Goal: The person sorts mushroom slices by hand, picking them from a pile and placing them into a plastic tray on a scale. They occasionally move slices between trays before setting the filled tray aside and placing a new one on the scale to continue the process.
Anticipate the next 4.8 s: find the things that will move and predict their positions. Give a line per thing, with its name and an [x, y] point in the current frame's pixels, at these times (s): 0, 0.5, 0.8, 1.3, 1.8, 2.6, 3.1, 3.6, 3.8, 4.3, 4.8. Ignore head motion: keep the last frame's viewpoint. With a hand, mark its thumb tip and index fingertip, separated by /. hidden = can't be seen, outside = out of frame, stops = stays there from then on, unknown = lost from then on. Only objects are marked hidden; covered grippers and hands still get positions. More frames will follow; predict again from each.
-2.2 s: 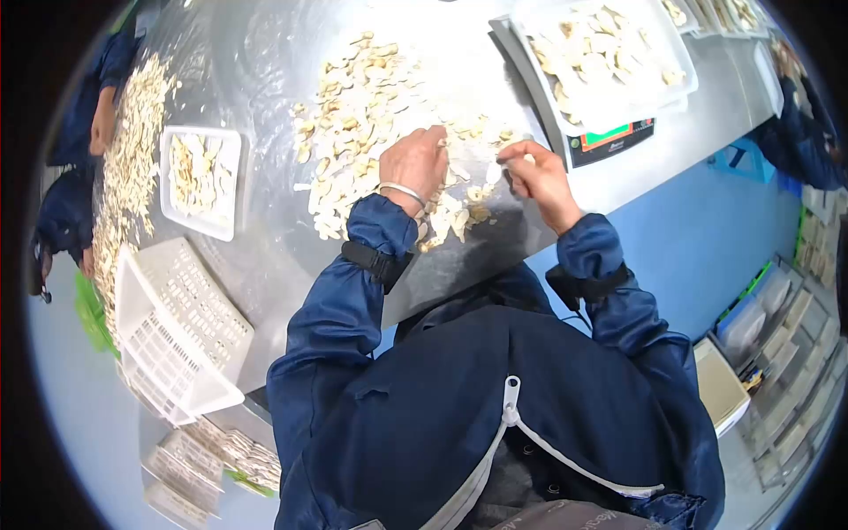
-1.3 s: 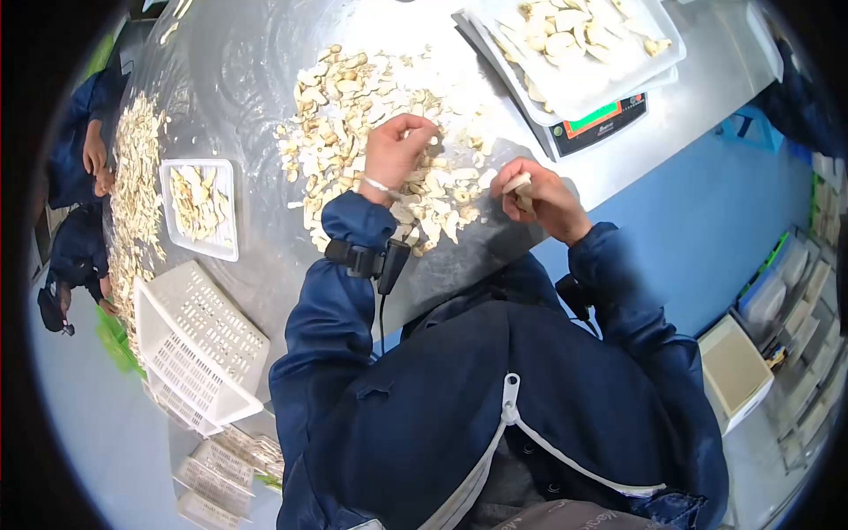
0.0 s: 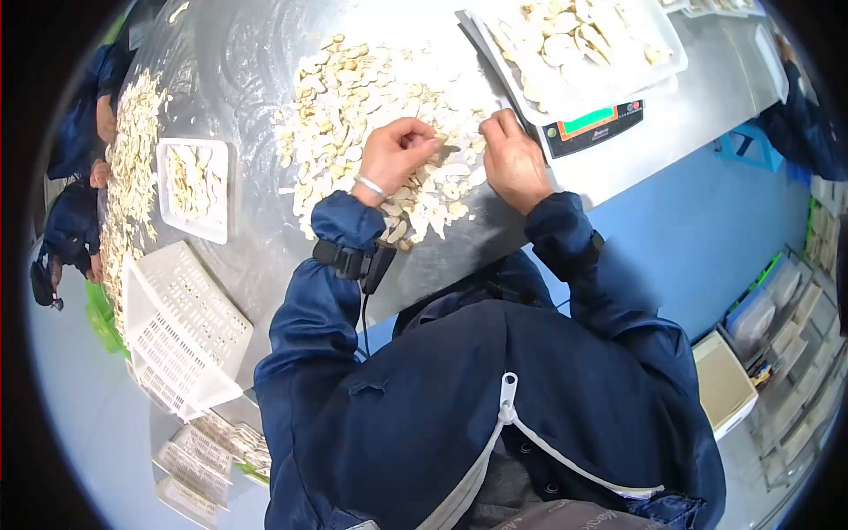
mushroom slice: [439, 140] [399, 165] [380, 180] hidden hidden hidden hidden hidden hidden hidden hidden
handful of mushroom slices: hidden hidden hidden hidden hidden hidden hidden hidden [419, 195] [400, 201] [384, 207]
left hand: [435, 143]/[431, 141] [394, 168]/[405, 153] [373, 182]/[382, 172] [280, 184]/[295, 178] [409, 146]/[408, 134] [421, 141]/[414, 135] [408, 141]/[400, 133] [414, 136]/[406, 135] [411, 169]/[430, 191] [415, 191]/[423, 175] [393, 201]/[402, 198]
right hand: [494, 146]/[487, 134] [451, 161]/[448, 148] [423, 159]/[417, 149] [421, 169]/[417, 152] [473, 118]/[470, 99] [489, 160]/[481, 155] [492, 181]/[485, 169] [488, 170]/[491, 167] [441, 198]/[434, 187] [467, 176]/[468, 169] [442, 201]/[447, 192]

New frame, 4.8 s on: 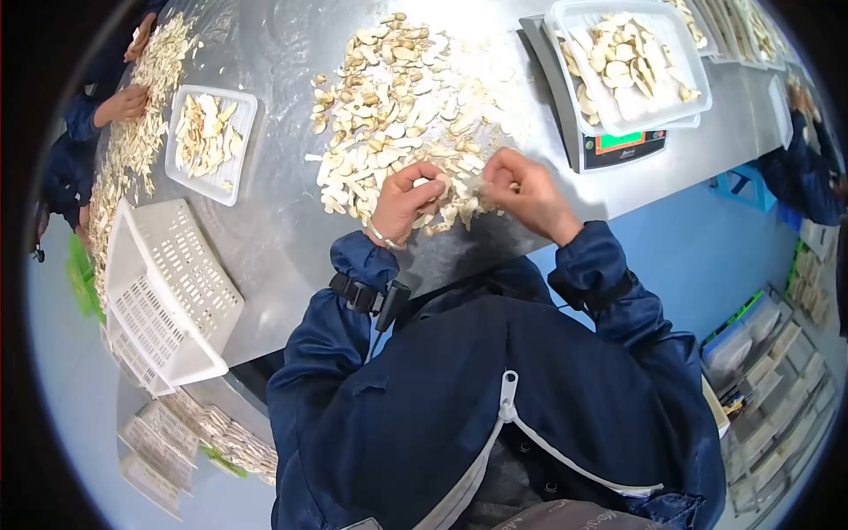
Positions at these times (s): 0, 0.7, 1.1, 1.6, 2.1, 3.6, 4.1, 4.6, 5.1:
handful of mushroom slices: [424, 187] [421, 228] [399, 233] [383, 226] [386, 215] [378, 234] [381, 250] [387, 258] [370, 254]
left hand: [435, 183]/[443, 182] [416, 190]/[440, 211] [399, 201]/[415, 214] [377, 194]/[396, 204] [381, 187]/[403, 195] [369, 208]/[392, 214] [375, 222]/[395, 237] [386, 232]/[404, 243] [363, 227]/[383, 243]
right hand: [485, 190]/[492, 182] [455, 166]/[458, 151] [442, 157]/[446, 149] [420, 136]/[418, 126] [407, 163]/[410, 149] [401, 175]/[403, 166] [401, 176]/[400, 166] [403, 157]/[395, 146] [419, 152]/[424, 146]

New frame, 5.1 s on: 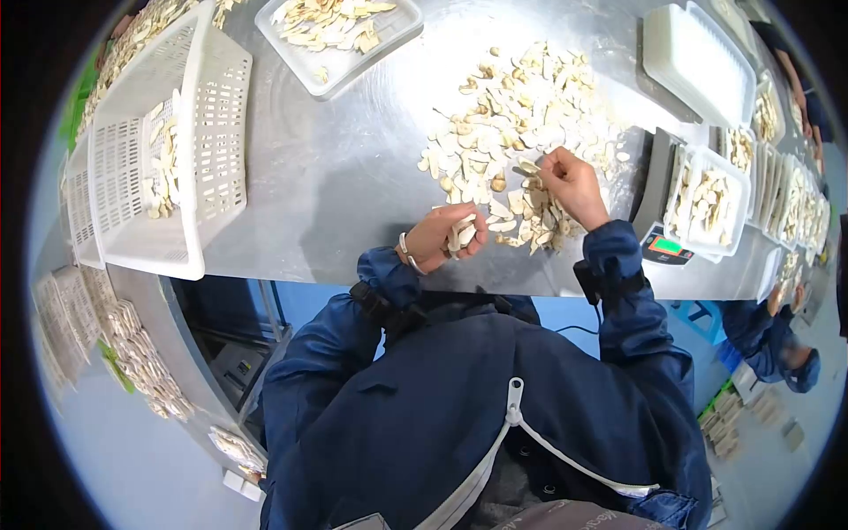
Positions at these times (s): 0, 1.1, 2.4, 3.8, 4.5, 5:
handful of mushroom slices: [461, 233] [467, 218] [478, 224] [481, 206] [576, 177] [736, 226]
left hand: [470, 205]/[481, 230] [475, 189]/[490, 200] [479, 192]/[497, 212] [479, 173]/[498, 187] [585, 135]/[611, 156] [747, 191]/[739, 173]
right hand: [543, 172]/[547, 170] [528, 179]/[536, 175] [564, 163]/[567, 158] [556, 132]/[563, 129] [587, 236]/[590, 236] [612, 282]/[617, 280]

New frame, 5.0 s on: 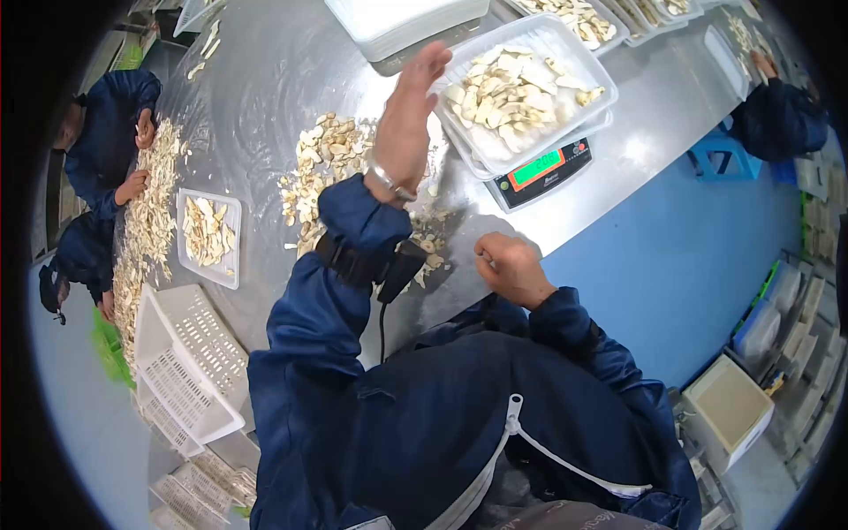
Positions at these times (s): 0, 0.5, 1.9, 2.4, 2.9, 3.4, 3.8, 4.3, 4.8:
pile of mushroom slices: [342, 172] [356, 199] [376, 219] stops
small bunch of mushroom slices: hidden hidden [314, 170] [303, 164] [326, 159] [294, 149] [308, 141] [298, 151] [302, 144]
left hand: [424, 70]/[441, 52] [327, 234]/[322, 217] [320, 174]/[314, 174] [301, 151]/[304, 147] [325, 165]/[321, 155] [289, 143]/[294, 139] [300, 130]/[304, 128] [295, 130]/[302, 128] [310, 140]/[305, 137]
right hand: [485, 260]/[487, 255] [379, 193]/[351, 171] [452, 222]/[437, 202] stops

